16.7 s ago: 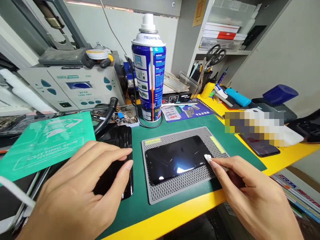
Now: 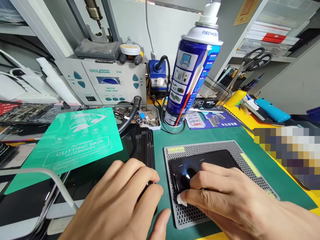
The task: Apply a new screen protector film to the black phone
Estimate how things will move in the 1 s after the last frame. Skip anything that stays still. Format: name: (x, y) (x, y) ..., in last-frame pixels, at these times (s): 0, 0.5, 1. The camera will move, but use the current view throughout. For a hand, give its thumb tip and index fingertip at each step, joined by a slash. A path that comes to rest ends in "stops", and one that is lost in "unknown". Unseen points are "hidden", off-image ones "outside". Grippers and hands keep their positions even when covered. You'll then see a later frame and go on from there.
small white cleaning wipe: (182, 199) (177, 160) (180, 195)
right hand: (202, 198)/(182, 204) (190, 161)/(182, 171) (196, 191)/(177, 195)

